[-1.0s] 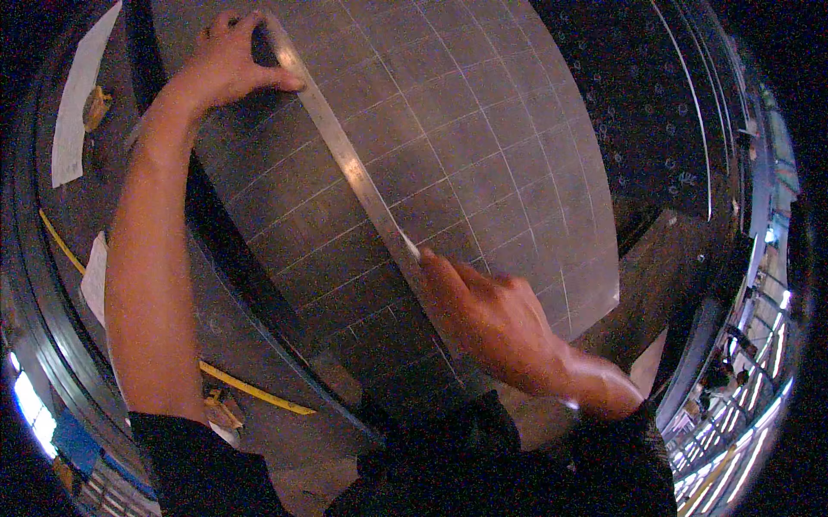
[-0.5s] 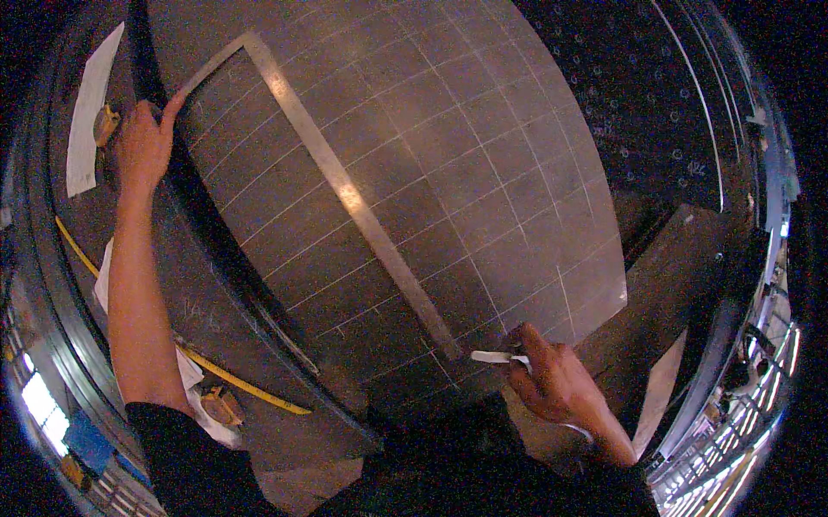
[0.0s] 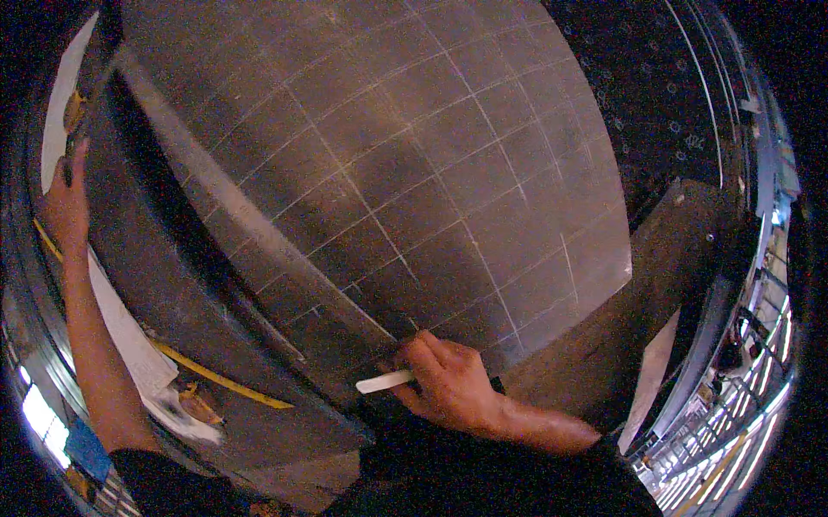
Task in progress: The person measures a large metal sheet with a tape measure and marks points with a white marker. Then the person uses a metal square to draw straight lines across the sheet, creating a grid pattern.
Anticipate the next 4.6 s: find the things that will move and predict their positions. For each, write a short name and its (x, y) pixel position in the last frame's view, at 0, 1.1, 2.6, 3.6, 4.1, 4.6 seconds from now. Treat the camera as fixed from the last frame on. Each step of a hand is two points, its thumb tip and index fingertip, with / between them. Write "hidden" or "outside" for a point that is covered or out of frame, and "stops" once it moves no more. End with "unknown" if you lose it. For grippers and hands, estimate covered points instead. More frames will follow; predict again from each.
L-shaped metal square: (226, 196) (258, 147) (272, 174) (257, 145) stops
flat white chalk marker: (386, 381) (401, 327) (397, 341) (402, 337) stops
left hand: (82, 151)/(66, 154) (176, 50)/(164, 47) (168, 44)/(159, 40) (181, 43)/(170, 41) (180, 44)/(165, 40) (182, 44)/(163, 36)
right hand: (393, 384)/(406, 355) (397, 345)/(417, 326) (384, 351)/(403, 334) (386, 348)/(414, 343) stops

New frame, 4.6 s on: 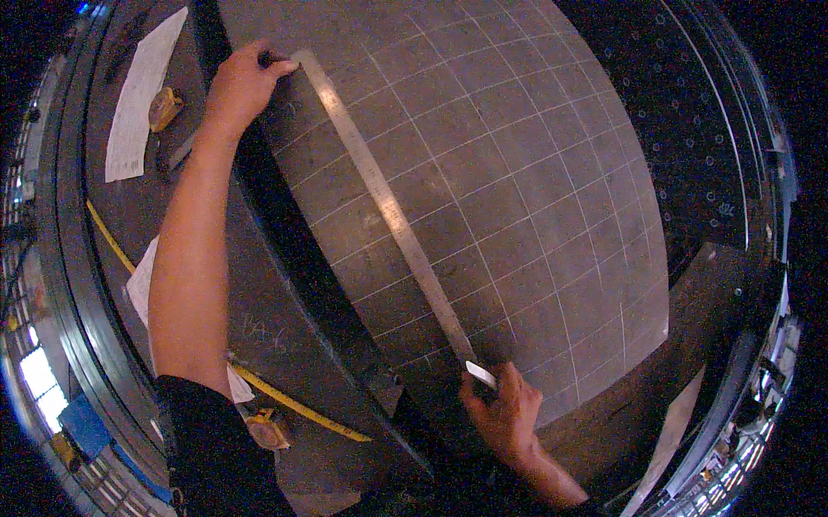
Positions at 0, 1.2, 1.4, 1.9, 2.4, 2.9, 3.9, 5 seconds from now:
L-shaped metal square: (376, 184) (381, 198) (384, 199) (400, 177) (398, 181) (386, 194) (315, 226) (367, 212)
flat white chalk marker: (481, 375) (469, 367) (472, 362) (411, 102) (357, 73) (449, 291) (422, 376) (462, 380)
left hand: (295, 65)/(271, 51) (337, 145)/(306, 74) (343, 141)/(317, 73) (369, 145)/(336, 80) (361, 141)/(336, 76) (350, 140)/(318, 82) (200, 103)/(187, 86) (285, 79)/(268, 61)
right hand: (466, 383)/(492, 381) (454, 378)/(481, 368) (458, 377)/(486, 365) (437, 118)/(438, 107) (370, 88)/(383, 81) (466, 330)/(471, 307) (416, 388)/(437, 369) (451, 395)/(472, 373)

